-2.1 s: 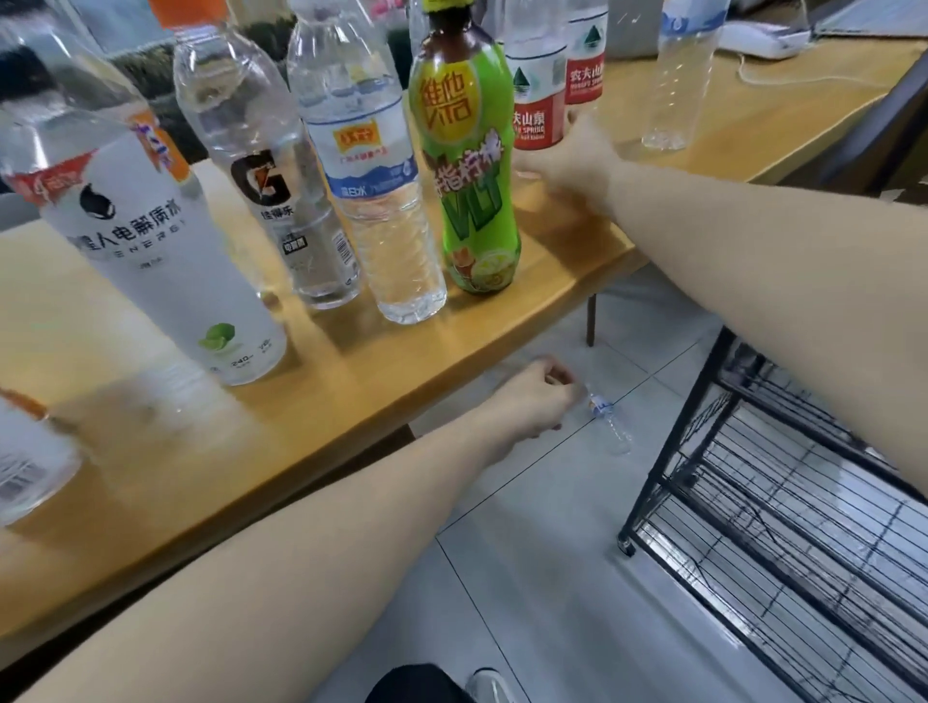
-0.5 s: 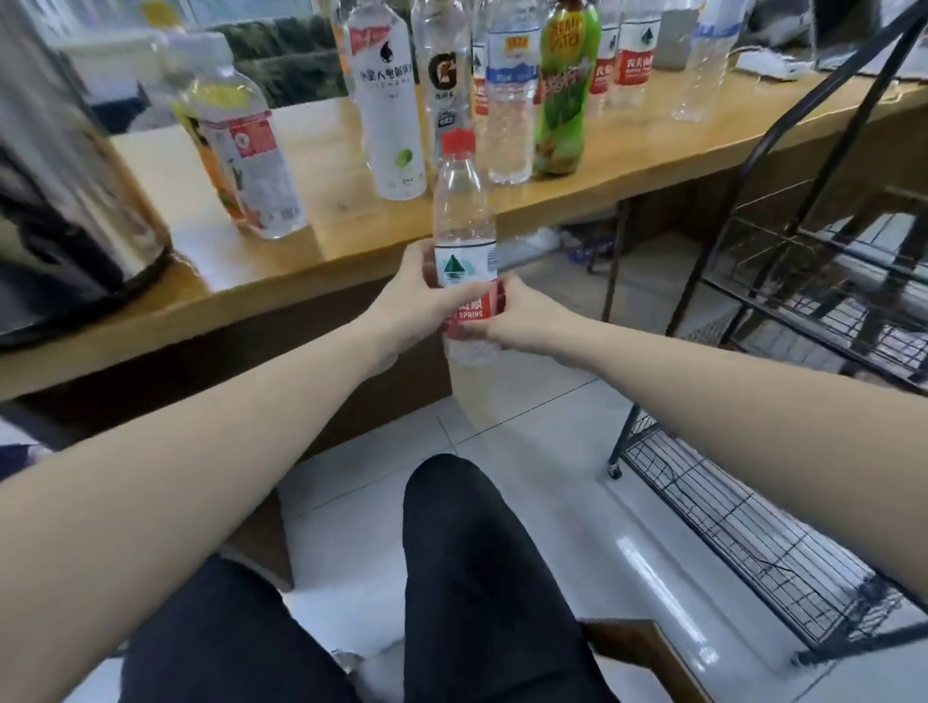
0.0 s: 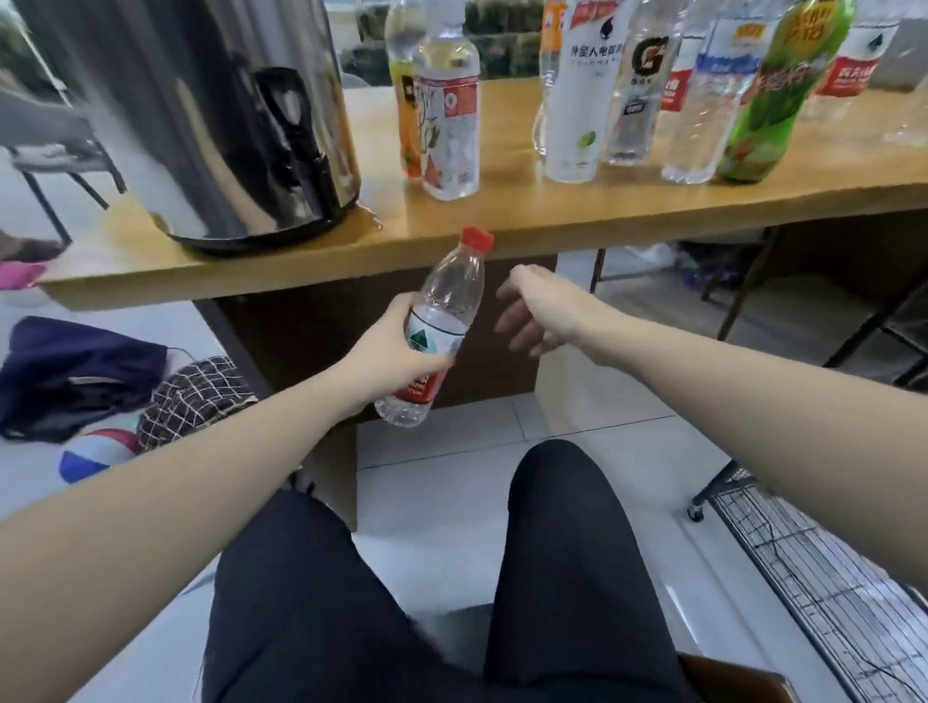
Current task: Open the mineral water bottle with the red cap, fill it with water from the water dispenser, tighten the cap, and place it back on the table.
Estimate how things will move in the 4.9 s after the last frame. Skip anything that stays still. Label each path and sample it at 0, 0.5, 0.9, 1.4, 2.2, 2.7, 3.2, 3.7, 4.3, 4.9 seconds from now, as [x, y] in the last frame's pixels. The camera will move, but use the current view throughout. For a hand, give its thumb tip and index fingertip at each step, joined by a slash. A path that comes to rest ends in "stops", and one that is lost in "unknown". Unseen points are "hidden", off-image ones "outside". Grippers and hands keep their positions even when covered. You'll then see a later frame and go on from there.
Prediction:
clear water bottle with red label: [434, 333] [390, 353] [377, 364] [363, 347] [346, 349] [329, 360] [337, 326] [342, 326] [351, 331] [349, 332]
red bottle cap: [476, 239] [444, 311] [439, 300] [411, 315] [385, 294] hidden hidden hidden [247, 97] [246, 166]
black dispenser tap lever: [286, 99] [286, 99] [286, 99] [286, 99] [286, 99] [286, 99] [286, 99] [265, 105] hidden hidden
left hand: [458, 359]/[432, 301] [417, 387]/[386, 304] [404, 390]/[391, 316] [378, 379]/[366, 311] [366, 381]/[344, 309] [361, 366]/[322, 305] [362, 319]/[316, 270] [366, 315]/[323, 266] stops
right hand: [512, 278]/[500, 297] [427, 272]/[462, 326] [411, 290]/[455, 324] [392, 272]/[443, 335] [366, 287]/[384, 268] [368, 229]/[384, 244] [296, 69]/[314, 107] [245, 49]/[253, 87] [217, 102]/[230, 83] [221, 179]/[225, 139]

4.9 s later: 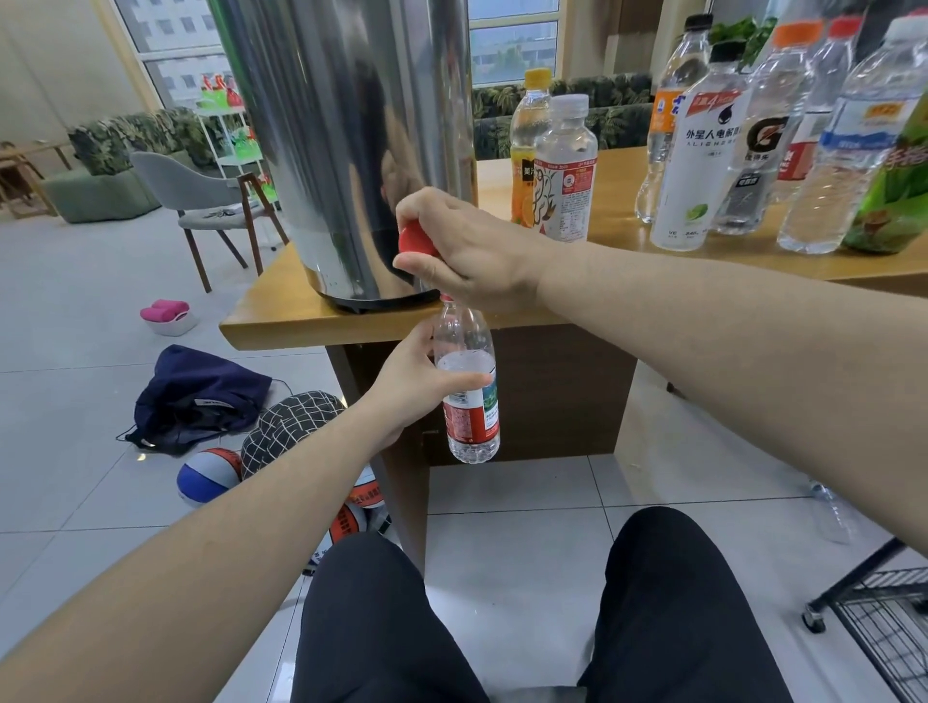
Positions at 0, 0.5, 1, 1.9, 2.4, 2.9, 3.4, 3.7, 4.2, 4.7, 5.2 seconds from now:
right hand: [400, 250]/[401, 218] [389, 246]/[395, 229] [390, 245]/[399, 226] [390, 242]/[402, 229] [390, 243]/[399, 228] [388, 250]/[400, 230] [383, 255]/[398, 232] stops

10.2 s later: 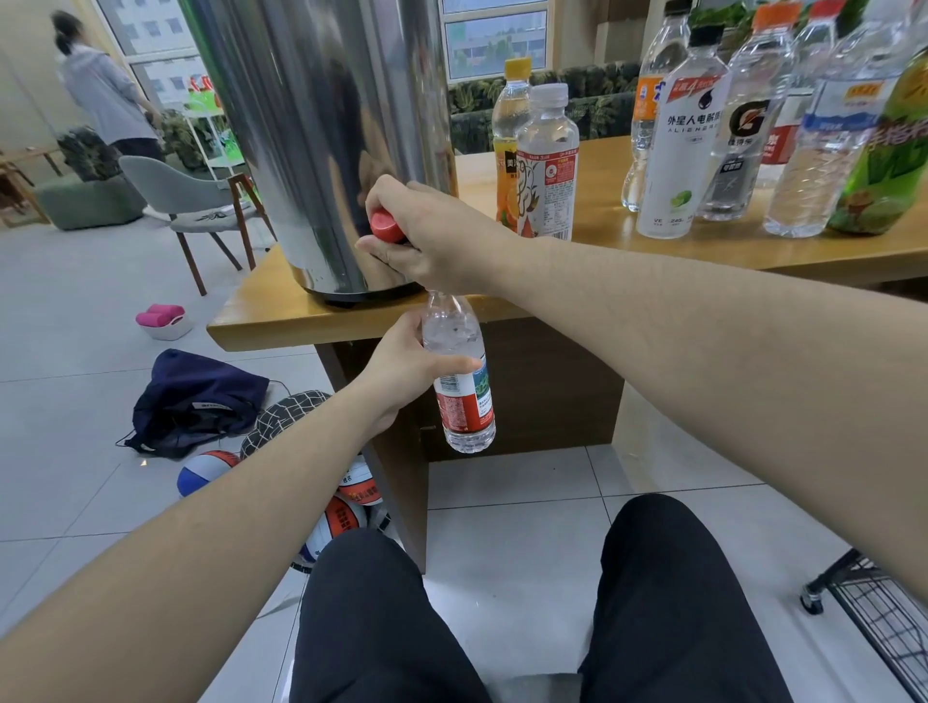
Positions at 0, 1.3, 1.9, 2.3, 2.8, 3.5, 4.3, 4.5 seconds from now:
clear water bottle with red label: [460, 371] [470, 384] [523, 386] [564, 380] [614, 375] [730, 349] outside outside
red bottle cap: [386, 228] hidden [535, 291] [597, 280] [683, 258] [805, 228] outside outside
left hand: [481, 355]/[441, 310] [494, 381]/[463, 329] [553, 387]/[518, 328] [595, 384]/[561, 319] [655, 376]/[623, 311] [771, 354]/[745, 285] outside outside
right hand: [367, 250]/[369, 219] [476, 232]/[477, 248] [511, 309]/[502, 290] [556, 303]/[571, 289] [602, 261]/[672, 272] [728, 237]/[783, 259] outside outside

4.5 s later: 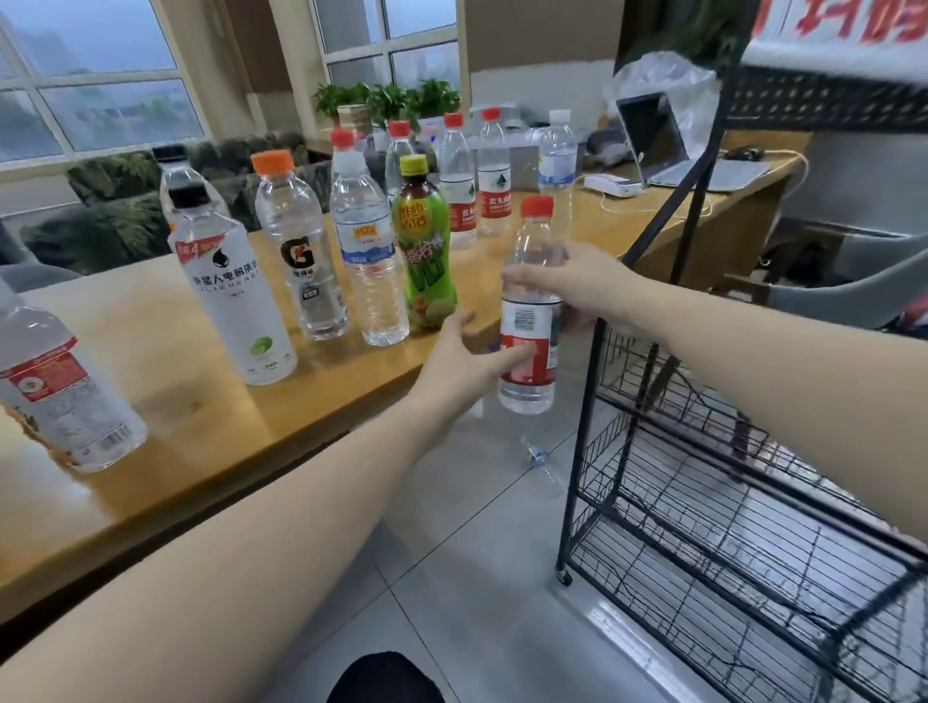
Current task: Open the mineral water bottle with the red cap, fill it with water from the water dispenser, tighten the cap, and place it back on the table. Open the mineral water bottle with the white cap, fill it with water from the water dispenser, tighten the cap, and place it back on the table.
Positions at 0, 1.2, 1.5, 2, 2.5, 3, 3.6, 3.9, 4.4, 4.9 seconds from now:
clear water bottle with red label: [531, 312] [474, 223] [476, 231] stops
red bottle cap: [536, 206] [465, 136] stops
clear water bottle with blue and white label: [557, 167] [557, 167] [557, 167] [557, 167] [556, 176] [557, 223] [355, 430] [189, 563] outside outside
white bottle cap: [560, 116] [560, 116] [560, 116] [560, 116] [561, 113] [590, 139] [350, 344] [183, 473] [30, 609] outside
left hand: [535, 342]/[472, 307] [489, 310]/[485, 302] [510, 306]/[508, 301] [530, 297]/[528, 292] [527, 301]/[525, 296] [521, 304]/[514, 297] [404, 465]/[349, 414] [244, 582]/[181, 512] outside/[0, 678] outside
right hand: [498, 273]/[515, 262] [441, 209]/[481, 180] [512, 230]/[528, 220] [541, 227]/[581, 216] [529, 221]/[564, 217] [516, 272]/[551, 262] [368, 542]/[365, 481] [245, 403]/[283, 446] outside/[89, 594] outside

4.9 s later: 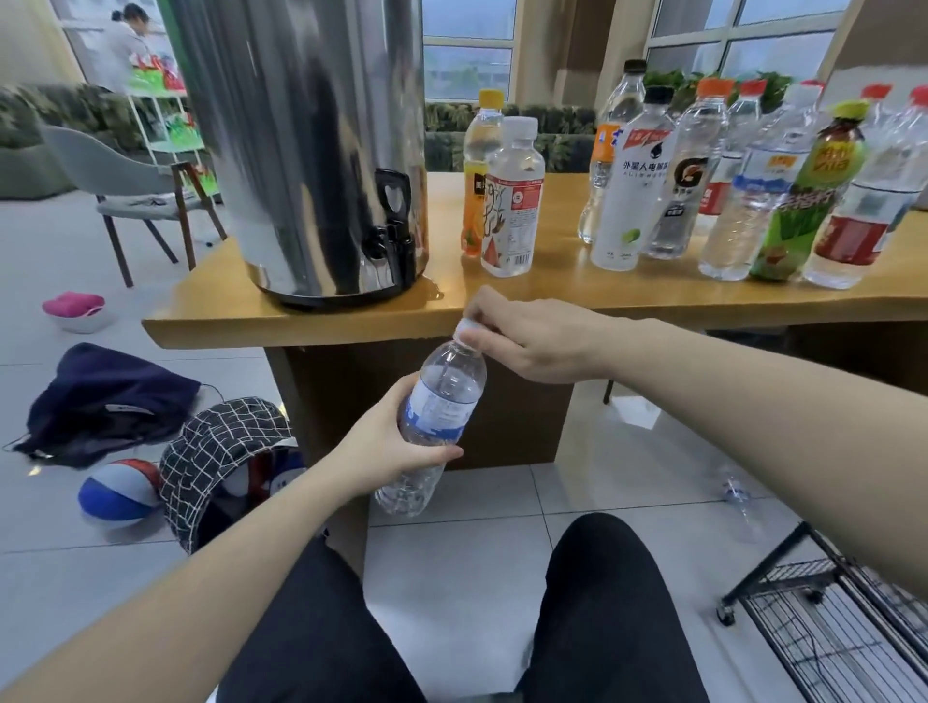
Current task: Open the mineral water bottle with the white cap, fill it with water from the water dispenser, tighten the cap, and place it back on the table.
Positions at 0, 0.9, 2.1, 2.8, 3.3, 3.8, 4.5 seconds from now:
clear water bottle with blue and white label: [434, 420] [394, 380] [404, 374] stops
white bottle cap: [468, 332] hidden hidden [332, 240] stops
left hand: [464, 454]/[444, 381] [421, 400]/[391, 347] [432, 395]/[399, 342] stops
right hand: [461, 332]/[472, 333] [392, 127]/[391, 158] [325, 231]/[337, 243] [316, 237]/[330, 244] stops

